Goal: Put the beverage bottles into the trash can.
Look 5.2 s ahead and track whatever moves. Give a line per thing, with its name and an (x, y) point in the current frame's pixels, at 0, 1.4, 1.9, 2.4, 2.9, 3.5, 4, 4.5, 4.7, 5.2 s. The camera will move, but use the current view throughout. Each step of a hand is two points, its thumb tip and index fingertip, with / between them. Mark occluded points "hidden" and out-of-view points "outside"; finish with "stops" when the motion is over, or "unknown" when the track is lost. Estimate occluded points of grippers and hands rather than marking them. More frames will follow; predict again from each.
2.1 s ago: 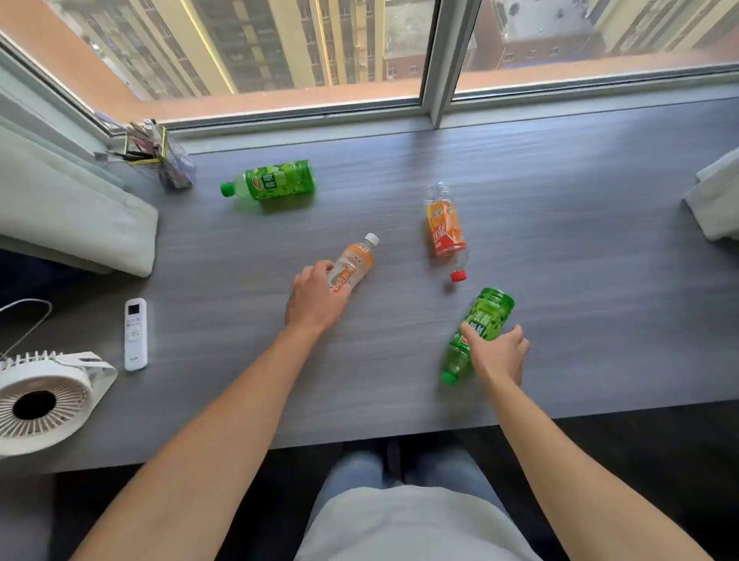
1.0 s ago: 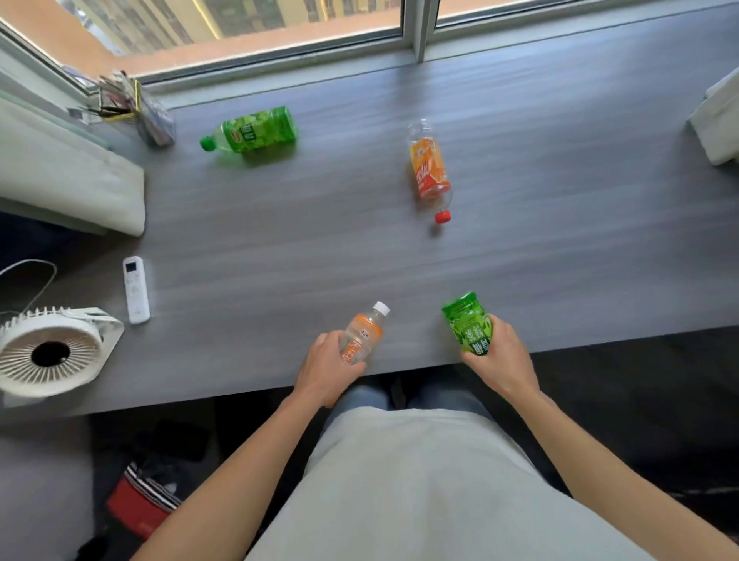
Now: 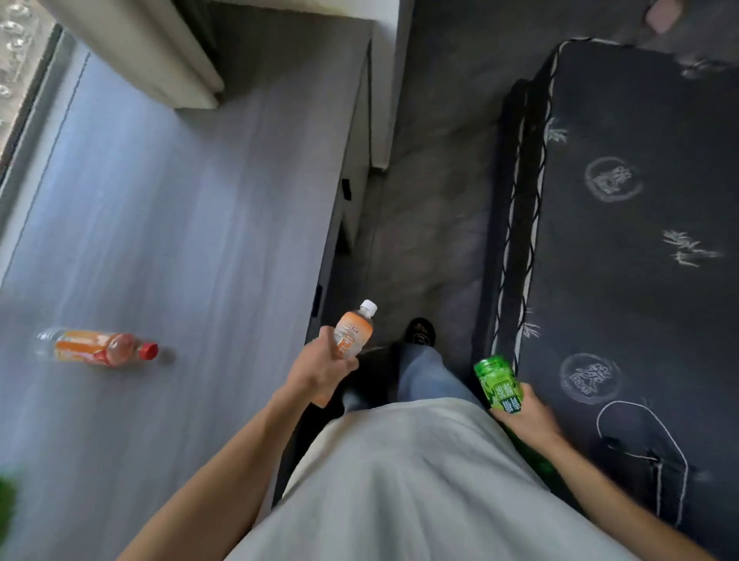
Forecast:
orange drink bottle with white cap: (343, 350) (469, 31) (458, 0) outside outside outside outside outside outside outside
green tea bottle: (508, 405) (618, 95) outside outside outside outside outside outside outside outside
left hand: (356, 362)/(337, 344) (473, 54)/(453, 52) (461, 28)/(438, 30) outside outside outside outside outside outside outside
right hand: (490, 412)/(510, 394) (581, 153)/(586, 155) outside outside outside outside outside outside outside outside

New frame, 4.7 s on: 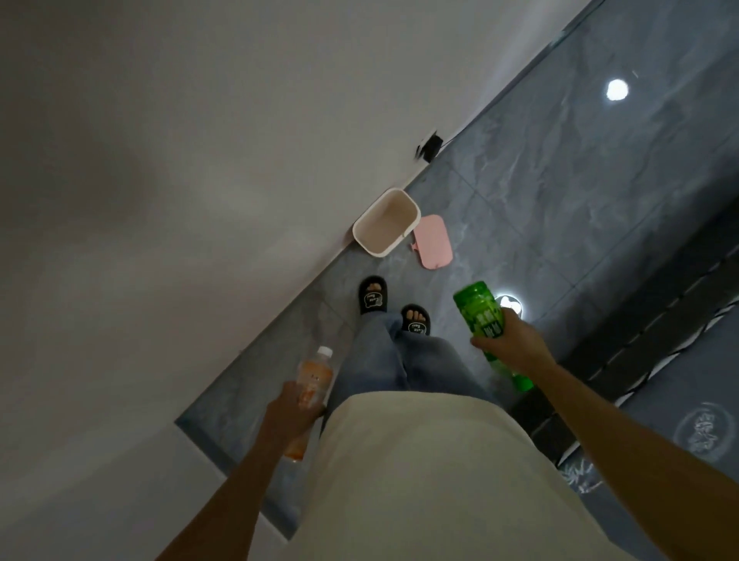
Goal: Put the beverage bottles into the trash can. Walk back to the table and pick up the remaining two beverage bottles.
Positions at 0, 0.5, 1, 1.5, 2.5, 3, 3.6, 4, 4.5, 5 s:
orange drink bottle with white cap: (308, 401) (326, 286) (369, 233) (369, 233) (389, 225) (392, 232) (394, 231) (394, 231) (394, 231) hidden
green tea bottle: (492, 332) (442, 265) (398, 221) (389, 218) stops
left hand: (327, 405)/(299, 389) (340, 295)/(322, 281) (378, 239)/(366, 230) (378, 238)/(366, 222) (394, 233)/(388, 218) (391, 235)/(388, 230) (375, 270)/(374, 269) (370, 292)/(366, 291) (356, 269)/(352, 270) (438, 354)/(433, 351)
right hand: (471, 341)/(494, 320) (422, 254)/(445, 258) (388, 215)/(393, 219) (377, 217)/(382, 222) (394, 248)/(390, 244) (394, 249)/(390, 243) (439, 284)/(437, 290) (486, 328)/(481, 331) (465, 380)/(462, 383) (317, 485)/(305, 477)

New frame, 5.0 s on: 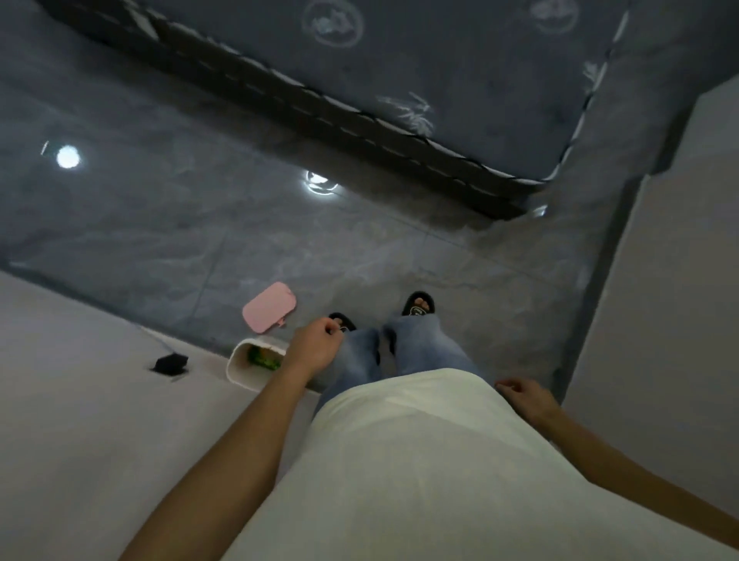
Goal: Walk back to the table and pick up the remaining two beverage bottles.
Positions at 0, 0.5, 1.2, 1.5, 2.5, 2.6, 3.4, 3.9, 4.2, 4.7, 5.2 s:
left hand: (338, 330)/(339, 332) (410, 302)/(405, 302) (553, 185)/(542, 188) (677, 151)/(663, 159) (736, 48)/(735, 58) outside outside outside outside outside outside
right hand: (501, 390)/(500, 403) (571, 378)/(560, 380) (645, 323)/(633, 325) (681, 337)/(665, 340) outside outside outside outside outside outside outside

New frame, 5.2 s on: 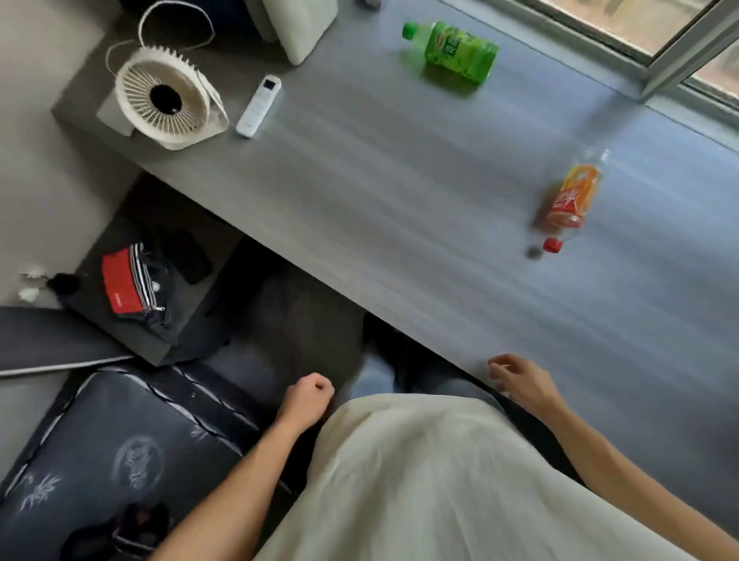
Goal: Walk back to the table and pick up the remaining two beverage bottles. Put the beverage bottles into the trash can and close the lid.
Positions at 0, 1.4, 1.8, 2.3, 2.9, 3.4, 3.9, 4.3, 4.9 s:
green tea bottle: (453, 50) (448, 52) (446, 116) (391, 270) (408, 315) (529, 434) (531, 441) (627, 506) outside
iced tea bottle with red cap: (575, 199) (572, 190) (566, 224) (539, 346) (485, 470) outside outside outside outside
left hand: (327, 389)/(334, 394) (452, 78)/(468, 41) (468, 129)/(451, 109) (422, 278)/(399, 262) (432, 341)/(420, 312) (539, 475)/(536, 431) (533, 477)/(536, 441) (635, 554)/(630, 500) outside
right hand: (492, 368)/(488, 369) (549, 172)/(600, 170) (555, 207)/(575, 202) (525, 334)/(549, 324) (485, 446)/(509, 458) outside outside outside outside

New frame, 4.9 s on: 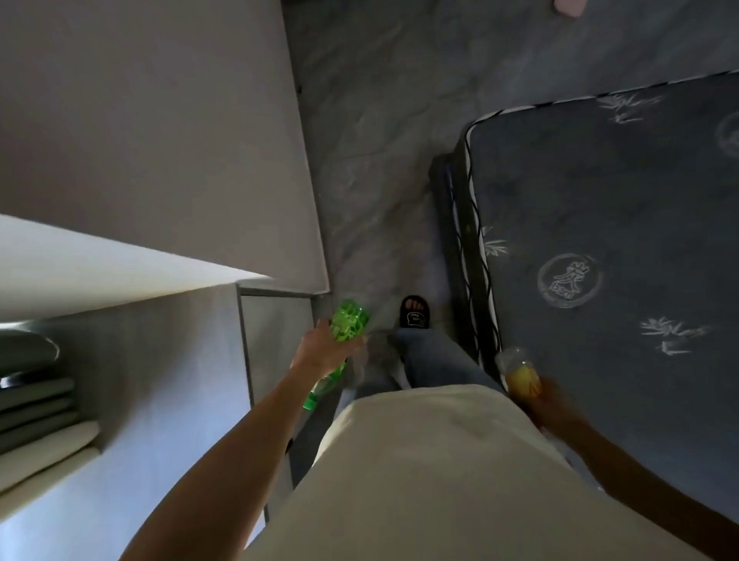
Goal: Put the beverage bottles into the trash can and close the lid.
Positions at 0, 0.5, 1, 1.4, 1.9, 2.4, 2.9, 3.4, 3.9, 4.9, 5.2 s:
green tea bottle: (336, 349) (311, 336) (318, 144) (340, 39) outside outside outside outside outside outside outside
iced tea bottle with red cap: (535, 401) (490, 202) (500, 147) (524, 97) outside outside outside outside outside outside outside
left hand: (364, 339)/(333, 332) (333, 308)/(309, 320) (346, 119)/(320, 136) (371, 16)/(345, 35) outside outside outside outside outside outside outside
right hand: (515, 400)/(519, 410) (467, 201)/(482, 195) (475, 146)/(491, 143) (499, 90)/(515, 98) outside outside outside outside outside outside outside

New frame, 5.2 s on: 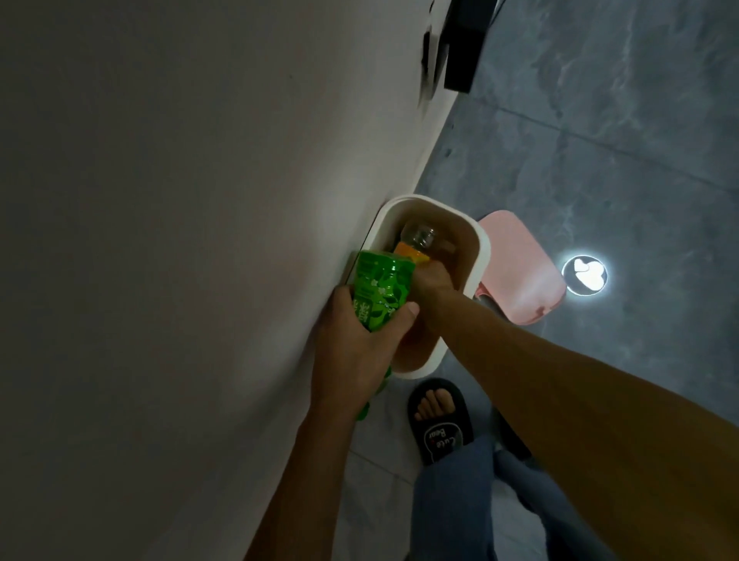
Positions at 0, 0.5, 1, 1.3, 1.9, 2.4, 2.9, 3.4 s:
green tea bottle: (374, 324) (385, 298) (416, 279) (422, 286) stops
iced tea bottle with red cap: (410, 266) (402, 272) (395, 277) stops
pink trash can lid: (518, 267) (518, 267) (518, 267) (518, 267) (518, 267) (509, 264) (553, 287) (533, 276)
left hand: (415, 309)/(377, 287) (425, 276)/(383, 260) (444, 274)/(410, 253) (443, 287)/(407, 244) (544, 308)/(546, 287) (482, 316)/(491, 293) (541, 341)/(555, 327) (609, 364)/(577, 336)
right hand: (404, 259)/(399, 271) (425, 301)/(422, 287) (445, 328)/(453, 310) (446, 329)/(450, 311) (548, 345)/(545, 320) (506, 308)/(510, 313) (599, 335)/(589, 330) (586, 347)/(553, 266)

